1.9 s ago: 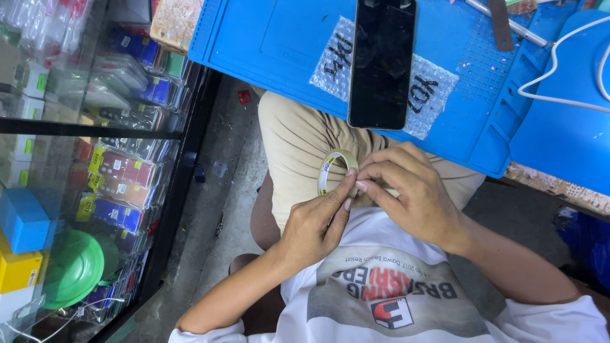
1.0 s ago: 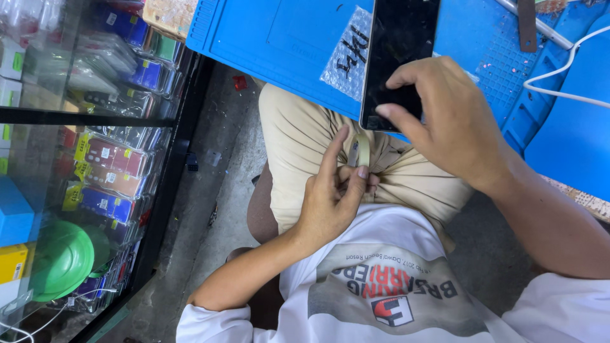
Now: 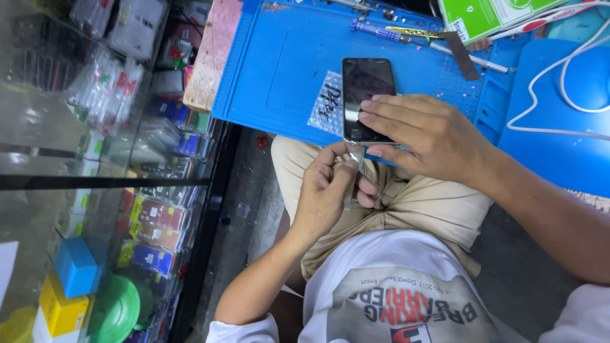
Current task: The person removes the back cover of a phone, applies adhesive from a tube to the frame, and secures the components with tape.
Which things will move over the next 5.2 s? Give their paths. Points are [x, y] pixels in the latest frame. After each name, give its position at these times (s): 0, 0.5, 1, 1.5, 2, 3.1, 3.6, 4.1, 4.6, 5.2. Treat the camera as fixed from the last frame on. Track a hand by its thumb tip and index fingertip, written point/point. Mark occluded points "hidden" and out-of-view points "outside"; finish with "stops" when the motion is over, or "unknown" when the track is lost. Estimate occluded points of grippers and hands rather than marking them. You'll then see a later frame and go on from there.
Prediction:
roll of clear tape: [353, 171] [356, 168] [351, 156] [348, 136] [353, 91] [360, 61] [363, 64] [360, 78] [368, 157] [336, 184]
gold smartphone with black screen: [370, 100] [371, 92] [370, 79] [365, 99] [381, 62] [384, 56] [387, 55] [391, 56] [399, 64] [356, 85]
dark flat metal blade: [461, 55] [461, 55] [461, 55] [461, 55] hidden [444, 60] [464, 33] outside [505, 22] [505, 22]
left hand: [350, 160]/[362, 148] [351, 149]/[366, 139] [350, 132]/[364, 128] [352, 105]/[369, 117] [362, 48]/[364, 81] [349, 42]/outside [352, 40]/outside [344, 53]/outside [344, 126]/[350, 88] [326, 181]/[339, 156]
right hand: [372, 152]/[364, 115] [374, 139]/[367, 107] [371, 127]/[366, 96] [374, 104]/[369, 76] [366, 54]/[374, 36] [458, 73]/[469, 56] [404, 53]/[410, 45] [508, 28]/outside [380, 48]/[402, 30] [355, 122]/[347, 111]

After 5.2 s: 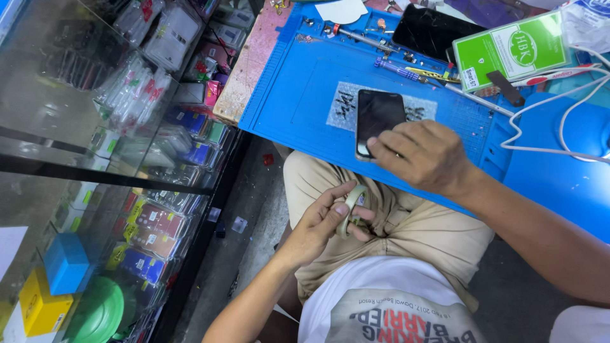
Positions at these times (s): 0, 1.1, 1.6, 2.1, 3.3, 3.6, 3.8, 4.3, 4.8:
roll of clear tape: [353, 210] [367, 214] [363, 212] [367, 221] [394, 216] [358, 222] [356, 217] [361, 218] [354, 212]
left hand: [345, 204]/[357, 184] [375, 231]/[377, 204] [372, 231]/[372, 209] [378, 245]/[379, 225] [394, 241]/[387, 215] [360, 246]/[346, 209] [357, 242]/[344, 205] [364, 247]/[348, 203] [356, 237]/[338, 193]
right hand: [380, 155]/[375, 145] [387, 212]/[393, 205] [381, 223]/[378, 203] [389, 229]/[393, 224] [437, 147]/[432, 147] [419, 168]/[405, 137] [408, 171]/[393, 149] [376, 206]/[372, 187] [385, 175]/[389, 171]

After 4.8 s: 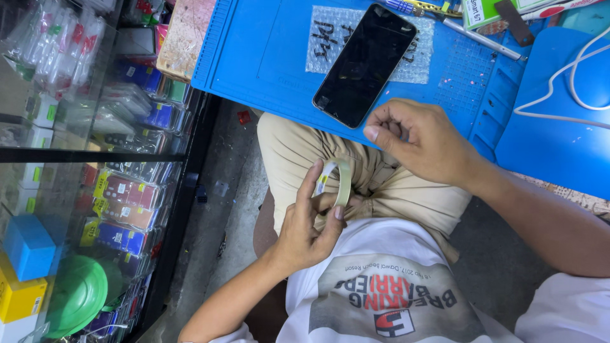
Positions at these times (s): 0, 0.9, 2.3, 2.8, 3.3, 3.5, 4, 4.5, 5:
roll of clear tape: [335, 183] [319, 168] [317, 175] [318, 167] [326, 174] [326, 171] [331, 176] [346, 165] [347, 159]
gold smartphone with black screen: [365, 66] [365, 66] [375, 74] [365, 65] [360, 62] [360, 62] [360, 62] [360, 62] [360, 57]
left hand: [338, 210]/[315, 162] [326, 183]/[291, 132] [316, 196]/[310, 151] [316, 194]/[309, 146] [329, 194]/[317, 146] [328, 195]/[319, 148] [337, 201]/[331, 154] [350, 176]/[344, 138] [352, 158]/[340, 126]
right hand: [369, 136]/[373, 131] [362, 126]/[365, 122] [379, 134]/[391, 98] [361, 140]/[360, 101] [341, 194]/[335, 161] [347, 191]/[341, 170] [355, 161]/[362, 152] [365, 124]/[368, 117] [363, 111]/[364, 86]

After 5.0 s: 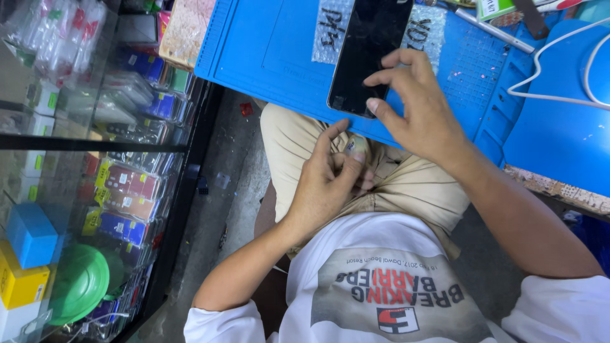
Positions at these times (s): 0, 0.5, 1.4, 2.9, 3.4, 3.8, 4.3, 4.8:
roll of clear tape: [355, 155] [339, 165] [397, 94] [412, 50] [412, 47] [406, 55] [346, 55] [315, 130]
gold smartphone with black screen: [371, 51] [372, 69] [435, 41] [418, 30] [421, 15] [417, 22] [447, 31] [432, 80]
dark flat metal blade: [531, 17] [531, 17] [531, 17] [506, 43] [474, 26] [525, 38] [522, 33] [520, 29]
left hand: [360, 155]/[348, 123] [344, 163]/[345, 144] [428, 65]/[432, 66] [425, 31]/outside [437, 22]/outside [426, 31]/outside [327, 28]/outside [301, 105]/[319, 79]
right hand: [372, 107]/[374, 82] [367, 140]/[366, 107] [437, 64]/[448, 28] [523, 48]/[541, 42] [525, 28]/[552, 10] [553, 40]/[579, 18] [474, 35]/outside [499, 100]/[484, 74]

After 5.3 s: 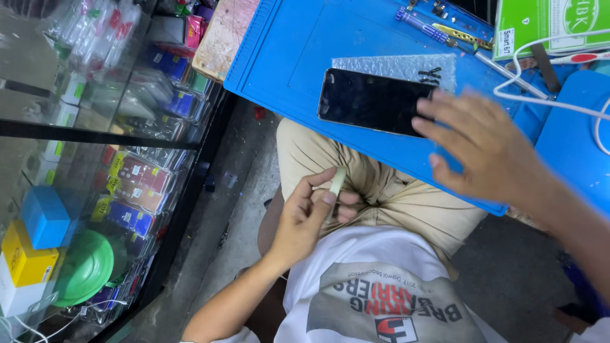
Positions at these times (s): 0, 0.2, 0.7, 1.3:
roll of clear tape: [335, 188] [351, 190] [352, 191] [366, 198]
left hand: [329, 196]/[334, 171] [353, 214]/[353, 184] [364, 218]/[366, 189] [357, 216]/[368, 191]
right hand: [432, 155]/[419, 124] [373, 210]/[378, 174] [372, 208]/[378, 193] [382, 196]/[370, 176]

